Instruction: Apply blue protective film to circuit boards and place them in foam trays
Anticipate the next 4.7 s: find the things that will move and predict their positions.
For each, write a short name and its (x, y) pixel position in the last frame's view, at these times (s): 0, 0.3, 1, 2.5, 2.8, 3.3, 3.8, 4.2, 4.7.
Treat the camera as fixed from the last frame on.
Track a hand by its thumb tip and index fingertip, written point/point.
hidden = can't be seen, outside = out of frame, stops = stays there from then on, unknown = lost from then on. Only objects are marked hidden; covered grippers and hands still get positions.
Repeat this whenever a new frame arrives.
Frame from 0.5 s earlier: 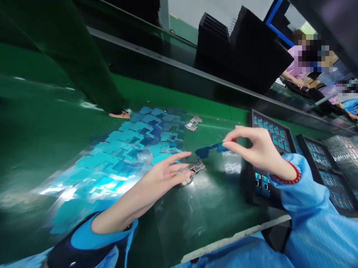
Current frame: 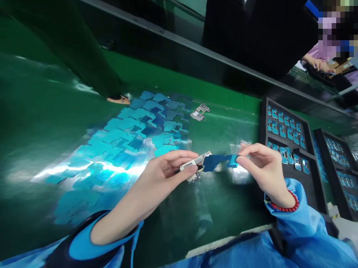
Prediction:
phone circuit board: (197, 165) (196, 165) (205, 163) stops
blue protective film piece: (220, 162) (216, 163) (212, 165) (207, 163) stops
left hand: (202, 166)/(196, 158) (202, 164)/(194, 159) (201, 167)/(203, 156) (199, 172)/(200, 154) (200, 172)/(201, 155) (202, 172)/(201, 155) (200, 171)/(201, 156) (200, 172)/(200, 155) (202, 173)/(202, 154)
right hand: (236, 158)/(240, 159) (229, 160)/(233, 159) (224, 160)/(228, 157) (221, 160)/(224, 158) stops

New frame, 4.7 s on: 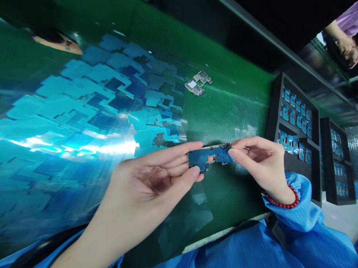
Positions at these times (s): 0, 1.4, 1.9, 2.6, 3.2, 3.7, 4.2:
phone circuit board: (210, 157) (206, 153) (303, 160) hidden hidden hidden (281, 178)
blue protective film piece: (210, 157) (206, 153) (303, 160) hidden hidden hidden (281, 178)
clear plastic liner sheet: hidden hidden hidden (175, 163) (186, 143) (170, 123) (216, 204)
left hand: (205, 172)/(205, 145) (201, 163)/(195, 147) unknown
right hand: (228, 153)/(232, 152) (227, 149)/(227, 146) (318, 159)/(305, 155) (207, 185)/(197, 150) (215, 149)/(198, 134) (180, 150)/(173, 135) (222, 106)/(218, 114)

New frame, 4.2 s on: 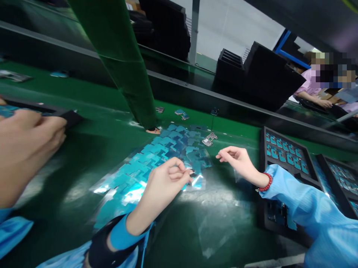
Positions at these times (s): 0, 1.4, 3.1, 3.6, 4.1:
circuit board with blue film: hidden (223, 144) (296, 175) (304, 221) (303, 221)
left hand: (192, 172)/(182, 173) (185, 169)/(185, 168) unknown
right hand: (219, 152)/(219, 156) (228, 139)/(230, 145) (292, 187)/(293, 166) (306, 233)/(300, 209) (234, 148)/(234, 143)

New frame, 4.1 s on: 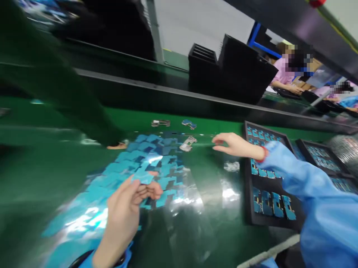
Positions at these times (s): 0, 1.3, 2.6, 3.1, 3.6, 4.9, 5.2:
circuit board with blue film: hidden (307, 193) (311, 205) (302, 206) (299, 208) stops
phone circuit board: hidden hidden hidden hidden hidden (199, 121) (191, 130)
right hand: (215, 149)/(215, 144) (307, 193)/(307, 197) (309, 200)/(307, 203) (300, 210)/(297, 194) (277, 178)/(271, 168) (199, 130)/(200, 121) (192, 140)/(193, 124)

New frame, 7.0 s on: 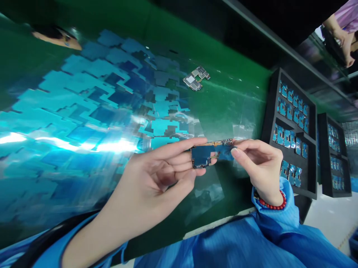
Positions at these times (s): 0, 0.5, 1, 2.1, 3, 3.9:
left hand: (204, 175)/(207, 142) (207, 171)/(208, 141) (207, 171)/(208, 142) (207, 163)/(206, 143) (206, 160)/(203, 143) (211, 160)/(205, 144)
right hand: (232, 150)/(235, 151) (231, 153)/(234, 151) (230, 153)/(234, 151) (230, 152)/(233, 151) (229, 151)/(231, 154) (236, 142)/(235, 139)

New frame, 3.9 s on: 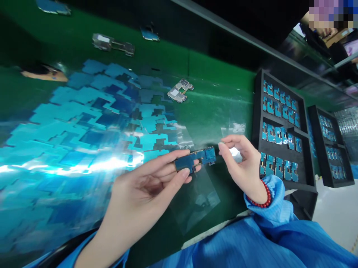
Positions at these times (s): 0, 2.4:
phone circuit board: (279, 167) (252, 155)
blue protective film piece: (279, 167) (252, 155)
phone circuit board: (196, 160) (292, 168)
blue protective film piece: (196, 160) (292, 168)
black foam tray: (284, 132) (263, 135)
right hand: (220, 147)/(220, 144) (303, 177)/(298, 179)

